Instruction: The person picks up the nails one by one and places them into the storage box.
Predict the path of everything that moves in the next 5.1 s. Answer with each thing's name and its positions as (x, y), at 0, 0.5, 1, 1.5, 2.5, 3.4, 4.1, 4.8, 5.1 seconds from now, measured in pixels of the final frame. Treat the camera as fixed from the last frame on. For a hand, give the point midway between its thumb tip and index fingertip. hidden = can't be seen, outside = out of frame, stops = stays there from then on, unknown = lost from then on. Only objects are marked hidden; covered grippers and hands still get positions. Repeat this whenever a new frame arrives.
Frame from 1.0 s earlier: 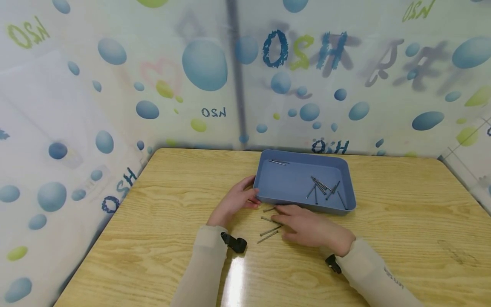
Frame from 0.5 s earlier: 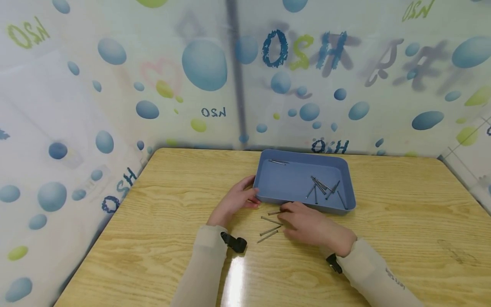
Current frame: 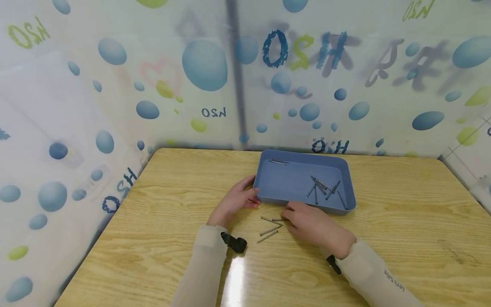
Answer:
gray metal nail: (279, 220) (280, 223) (284, 226) (286, 223) (274, 211) (298, 189) (305, 187) stops
right hand: (280, 223) (286, 226) (290, 230) (291, 229) (277, 214) (297, 190) (300, 188) (298, 195) (299, 195)

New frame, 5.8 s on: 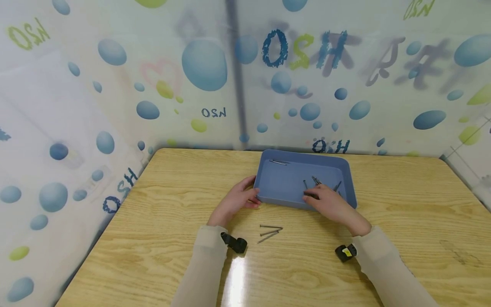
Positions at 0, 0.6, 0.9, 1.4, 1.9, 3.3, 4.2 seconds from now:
right hand: (300, 195) (300, 196) (299, 196) (300, 192) (298, 190) (272, 227) (273, 233)

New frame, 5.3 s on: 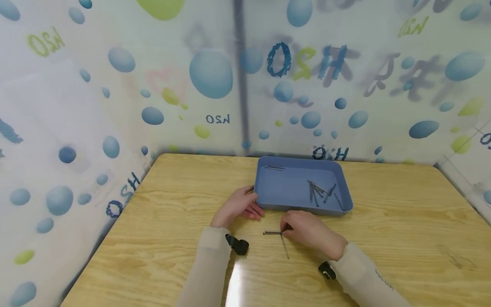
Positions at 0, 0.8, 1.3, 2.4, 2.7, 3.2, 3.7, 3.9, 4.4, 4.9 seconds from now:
gray metal nail: (274, 232) (277, 223) (277, 210) (294, 186) stops
right hand: (278, 234) (279, 224) (279, 212) (289, 186) (288, 186) (288, 193) stops

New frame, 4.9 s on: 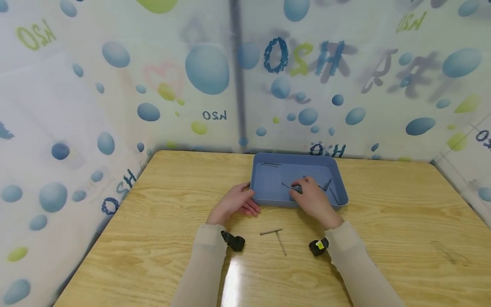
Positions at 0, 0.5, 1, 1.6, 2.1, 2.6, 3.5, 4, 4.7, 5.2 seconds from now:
gray metal nail: (289, 187) (296, 187) hidden hidden (308, 188) stops
gray metal nail: (271, 231) (271, 231) (271, 231) (271, 231) (271, 231) (269, 232) (267, 219) (270, 219) (274, 216) (276, 203)
right hand: (286, 189) (286, 186) (285, 187) (271, 203) (266, 223) (266, 230) (267, 221) (269, 219) (268, 217) (269, 209)

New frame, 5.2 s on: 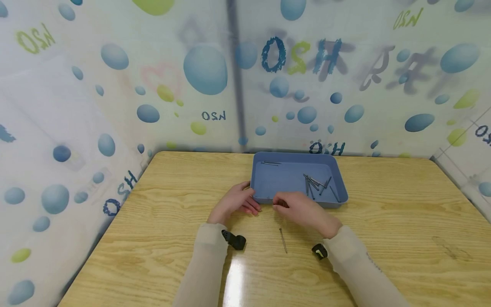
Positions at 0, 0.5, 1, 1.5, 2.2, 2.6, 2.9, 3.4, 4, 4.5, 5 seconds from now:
gray metal nail: (276, 201) (288, 181) (295, 179) (296, 180) (295, 185) stops
right hand: (269, 208) (281, 186) (288, 182) (291, 185) (288, 186) (286, 190) (287, 191) (288, 190) (287, 190) (286, 186) (275, 194)

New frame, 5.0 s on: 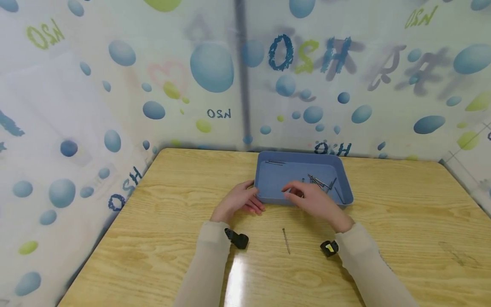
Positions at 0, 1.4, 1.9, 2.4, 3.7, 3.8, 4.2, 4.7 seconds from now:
gray metal nail: (286, 240) (287, 240) (283, 234) (282, 234) (282, 218) (280, 211) (285, 193) (289, 180)
right hand: (279, 194) (274, 228) (275, 227) (275, 227) (275, 214) (275, 211) (278, 196) (288, 184)

